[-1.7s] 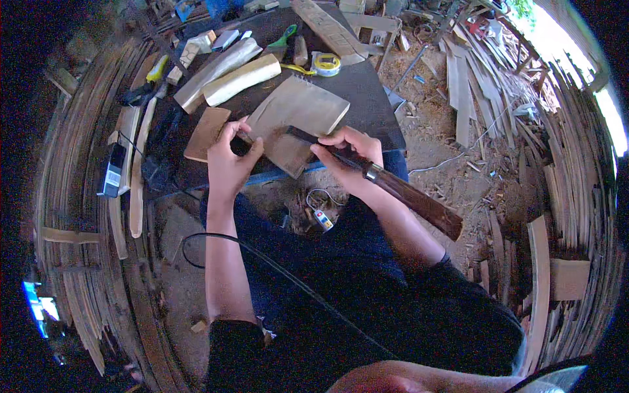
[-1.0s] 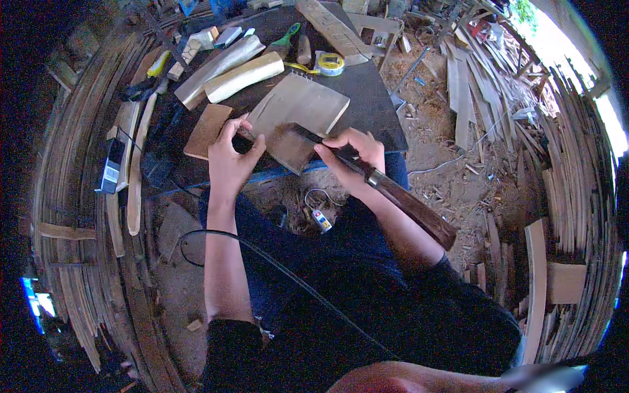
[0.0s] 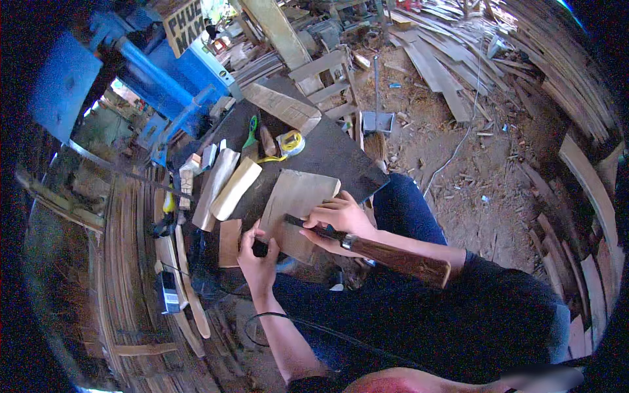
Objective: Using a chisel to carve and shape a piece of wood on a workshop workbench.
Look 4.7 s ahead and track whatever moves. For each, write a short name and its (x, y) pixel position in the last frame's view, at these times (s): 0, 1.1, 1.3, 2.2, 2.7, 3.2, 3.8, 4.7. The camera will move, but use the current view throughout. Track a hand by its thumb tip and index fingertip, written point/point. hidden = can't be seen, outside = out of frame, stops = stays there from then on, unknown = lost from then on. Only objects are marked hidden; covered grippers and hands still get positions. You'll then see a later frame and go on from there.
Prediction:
chisel with dark wooden handle: (356, 245) (321, 227) (350, 244) (324, 215) (382, 223) (422, 187) (415, 162) (397, 145)
square wooden board with notched edge: (298, 211) (291, 220) (294, 218) (288, 222) (291, 217) (302, 221) stops
right hand: (307, 234)/(316, 230) (291, 222)/(296, 214) (308, 233)/(313, 225) (296, 213)/(301, 205) (335, 219)/(339, 212) (357, 204)/(362, 195) (355, 186)/(357, 178) (346, 178)/(349, 170)

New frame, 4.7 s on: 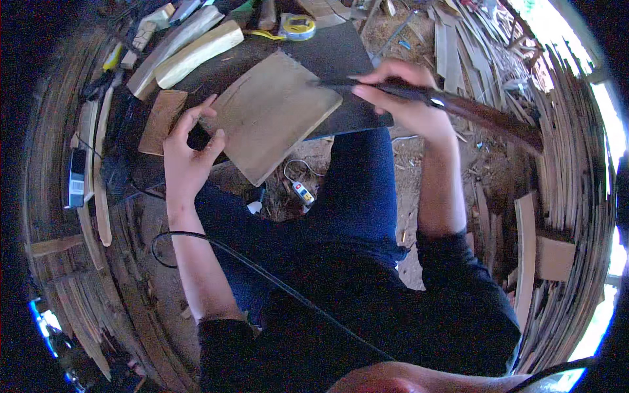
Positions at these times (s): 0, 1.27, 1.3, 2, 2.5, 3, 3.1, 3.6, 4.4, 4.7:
chisel with dark wooden handle: (438, 99) (434, 105) (432, 104) (402, 87) (434, 92) (435, 85) (420, 88) (441, 89) (383, 20) (393, 24)
left hand: (218, 133)/(211, 116) (221, 130)/(213, 111) (221, 130)/(213, 110) (221, 133)/(214, 111) (226, 130)/(219, 108) (227, 130)/(219, 110) (228, 130)/(220, 108) (231, 129)/(222, 104) (231, 131)/(220, 94) (233, 136)/(222, 95)
right hand: (358, 93)/(365, 87) (342, 96)/(351, 89) (343, 95)/(352, 88) (313, 87)/(323, 82) (347, 87)/(353, 82) (352, 84)/(358, 78) (337, 83)/(344, 76) (358, 88)/(365, 81) (314, 55)/(315, 45) (332, 58)/(331, 48)

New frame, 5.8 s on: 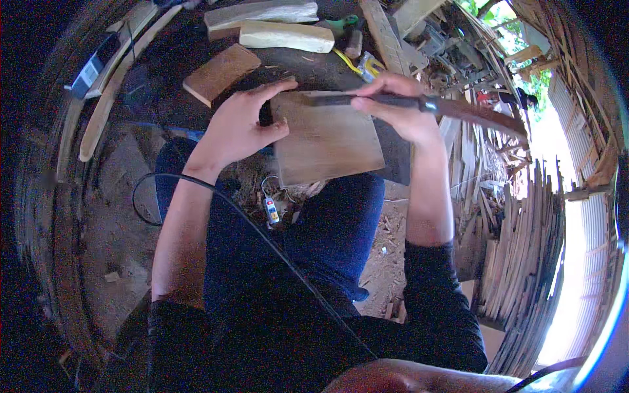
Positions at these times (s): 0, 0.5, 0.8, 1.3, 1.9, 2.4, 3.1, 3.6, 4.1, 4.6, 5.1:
chisel with dark wooden handle: (428, 104) (380, 169) (376, 169) (386, 149) (383, 145) (368, 134) (374, 140) (381, 159) (382, 177) (367, 192) (373, 195)
square wooden board with notched edge: (325, 136) (311, 132) (325, 129) (332, 128) (330, 120) (332, 118) (330, 115) (329, 113) (306, 119) (329, 111) (329, 109)
left hand: (284, 128)/(294, 85) (283, 128)/(292, 91) (308, 123)/(300, 92) (307, 123)/(300, 93) (305, 121)/(297, 97) (309, 117)/(304, 89) (313, 123)/(304, 91) (307, 137)/(293, 105) (291, 138)/(278, 109) stops
right hand: (355, 107)/(362, 100) (333, 131)/(340, 127) (343, 130)/(352, 137) (351, 111)/(355, 119) (348, 107)/(353, 112) (334, 90)/(340, 94) (340, 108)/(346, 110) (345, 124)/(348, 120) (330, 126)/(334, 118) (322, 130)/(335, 135) (321, 133)/(334, 140)

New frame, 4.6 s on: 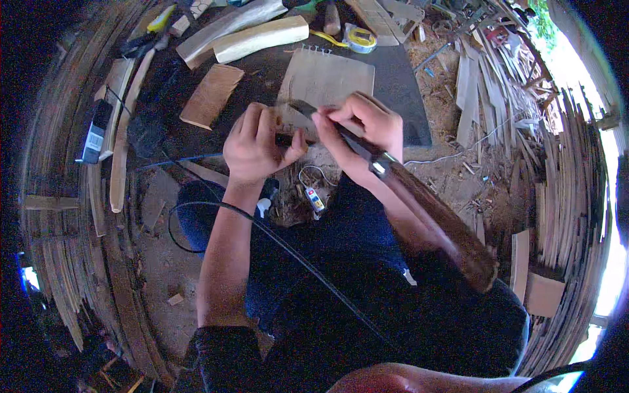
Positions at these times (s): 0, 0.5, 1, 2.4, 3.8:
chisel with dark wooden handle: (385, 167) (391, 168) (403, 117) (415, 36) (416, 46)
left hand: (298, 128)/(273, 114) (298, 128)/(273, 112) (283, 125)/(271, 113) (279, 127)/(273, 114) (291, 128)/(278, 114)
right hand: (322, 118)/(336, 119) (322, 121)/(336, 124) (314, 101)/(321, 91) (346, 59)/(348, 55) (348, 66)/(351, 61)

